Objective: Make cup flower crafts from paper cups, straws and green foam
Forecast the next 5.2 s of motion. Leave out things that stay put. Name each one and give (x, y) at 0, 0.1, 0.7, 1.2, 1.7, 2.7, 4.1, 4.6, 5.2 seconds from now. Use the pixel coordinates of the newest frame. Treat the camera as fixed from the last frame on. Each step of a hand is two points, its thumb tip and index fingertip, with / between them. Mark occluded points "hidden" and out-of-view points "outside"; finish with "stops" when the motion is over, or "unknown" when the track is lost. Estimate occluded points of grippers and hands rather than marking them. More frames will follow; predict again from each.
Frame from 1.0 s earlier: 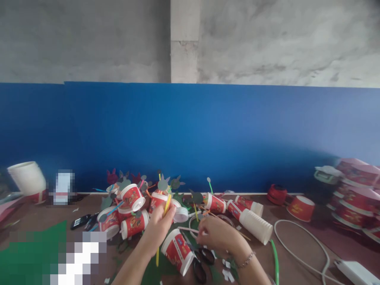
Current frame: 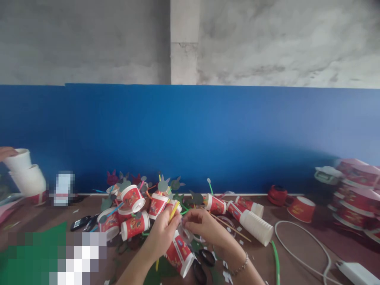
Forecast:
bunch of yellow and orange straws: (172, 214) (172, 214) (182, 222) (186, 226) (185, 223) (183, 215) (181, 211) (175, 207) (178, 211)
small roll of clear tape: (186, 223) (188, 224) hidden hidden hidden hidden hidden (186, 218) (185, 216)
left hand: (183, 212)/(181, 220) (183, 210)/(182, 218) (190, 218)/(192, 230) (194, 226)/(195, 240) (193, 219)/(194, 233) (181, 220)/(185, 225) (183, 214)/(188, 216) (177, 208)/(180, 220) (179, 214)/(183, 217)
right hand: (187, 226)/(183, 226) (190, 220)/(187, 221) (190, 205)/(191, 208) (189, 207)/(190, 211) (189, 206)/(190, 210) (187, 217)/(188, 222) (187, 219)/(184, 216) (186, 219)/(184, 210) (186, 218)/(183, 210)

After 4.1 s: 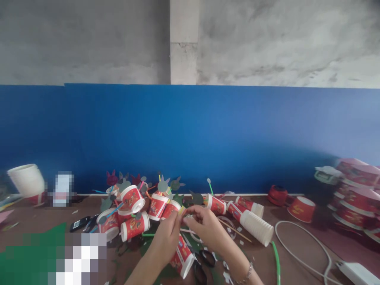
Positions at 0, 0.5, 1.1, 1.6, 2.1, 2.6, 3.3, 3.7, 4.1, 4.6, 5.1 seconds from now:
left hand: (183, 215)/(188, 217) (177, 209)/(180, 221) (179, 214)/(183, 217) (178, 214)/(182, 217) (180, 216)/(184, 220) (180, 221)/(184, 219) (178, 214)/(182, 212) (180, 210)/(183, 212) (179, 209)/(181, 218) (181, 213)/(183, 223) (181, 212)/(182, 224)
right hand: (187, 219)/(184, 217) (186, 220)/(184, 210) (187, 218)/(183, 211) (186, 219)/(179, 211) (188, 220)/(177, 210) (190, 224)/(178, 208) (190, 223)/(182, 203) (190, 221)/(183, 204) (191, 221)/(184, 202) (189, 223)/(183, 205) (190, 224)/(183, 206)

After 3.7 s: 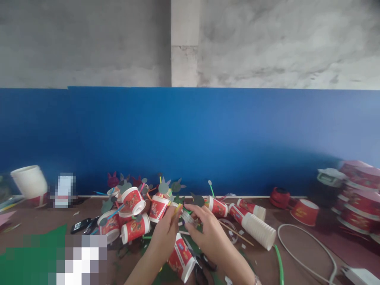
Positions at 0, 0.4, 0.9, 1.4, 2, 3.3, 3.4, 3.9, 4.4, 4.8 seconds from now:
bunch of yellow and orange straws: (179, 209) (178, 209) (181, 212) (181, 211) hidden (182, 212) (182, 212) (184, 213) (192, 233) (194, 241)
left hand: (181, 212)/(184, 214) (180, 211)/(181, 220) (182, 215)/(184, 225) (182, 215)/(183, 226) unknown
right hand: (190, 223)/(184, 206) (191, 223)/(185, 204) (190, 225)/(183, 207) (191, 226)/(184, 208) (191, 224)/(185, 205) (193, 225)/(186, 206) (193, 225)/(186, 206) (194, 227)/(186, 211) (194, 238)/(181, 218) (192, 221)/(184, 213)

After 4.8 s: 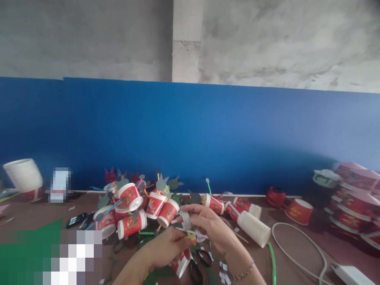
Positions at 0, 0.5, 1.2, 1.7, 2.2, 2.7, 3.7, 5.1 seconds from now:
bunch of yellow and orange straws: (190, 237) (180, 224) (178, 216) (175, 215) (177, 213) (176, 211) (190, 237) (178, 215)
left hand: (195, 238)/(188, 259) (185, 228)/(184, 245) (180, 218)/(176, 230) (181, 211)/(177, 223) (180, 207)/(176, 221) (180, 209)/(175, 222) (198, 237)/(191, 254) (180, 212)/(176, 228)
right hand: (189, 219)/(181, 210) (184, 216)/(183, 204) (186, 214)/(184, 208) (187, 217)/(185, 211) (189, 221)/(185, 211) (189, 221)/(185, 211) (192, 236)/(179, 212) (186, 221)/(183, 206)

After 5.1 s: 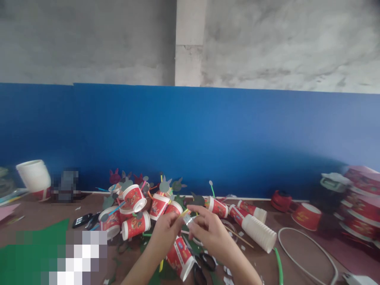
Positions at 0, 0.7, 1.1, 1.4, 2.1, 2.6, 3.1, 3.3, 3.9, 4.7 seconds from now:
bunch of yellow and orange straws: (181, 217) (181, 212) (182, 212) (185, 216) (196, 237) (195, 238) (184, 222) (180, 216) stops
small roll of clear tape: (189, 222) (191, 224) (191, 224) (189, 224) (191, 221) (192, 221) (188, 223) (188, 224) (187, 228) (185, 230)
left hand: (184, 214)/(179, 230) (183, 212)/(178, 228) (184, 210)/(179, 226) (186, 214)/(180, 231) (201, 239)/(187, 254) (199, 238)/(186, 251) unknown
right hand: (190, 223)/(186, 208) (190, 221)/(188, 208) (191, 226)/(187, 210) (191, 234)/(185, 223) (195, 222)/(186, 208) (196, 223)/(187, 207) (190, 230)/(185, 211) (191, 231)/(186, 211) (199, 227)/(191, 213) unknown

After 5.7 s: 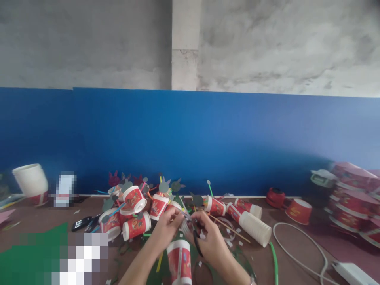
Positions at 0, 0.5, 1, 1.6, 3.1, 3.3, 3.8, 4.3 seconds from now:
bunch of yellow and orange straws: (173, 222) (178, 218) (181, 220) (181, 221) (183, 229) (182, 229) (191, 237) (188, 247)
small roll of clear tape: (185, 227) (183, 232) (179, 233) (180, 234) (177, 245) stops
black-handled scissors: (193, 226) (201, 223) (199, 230) (196, 230) (197, 241) stops
left hand: (185, 212)/(182, 221) (184, 216)/(182, 220) (179, 218)/(183, 220) (181, 220)/(184, 222) (183, 211)/(182, 210) (182, 208)/(180, 208) (189, 215)/(186, 210) (187, 212)/(184, 221)
right hand: (190, 234)/(190, 223) (198, 231)/(197, 221) (208, 237)/(200, 231) (202, 236)/(198, 231) (197, 217)/(192, 220) (190, 210)/(185, 210) (187, 212)/(185, 218) (184, 220)/(184, 226)

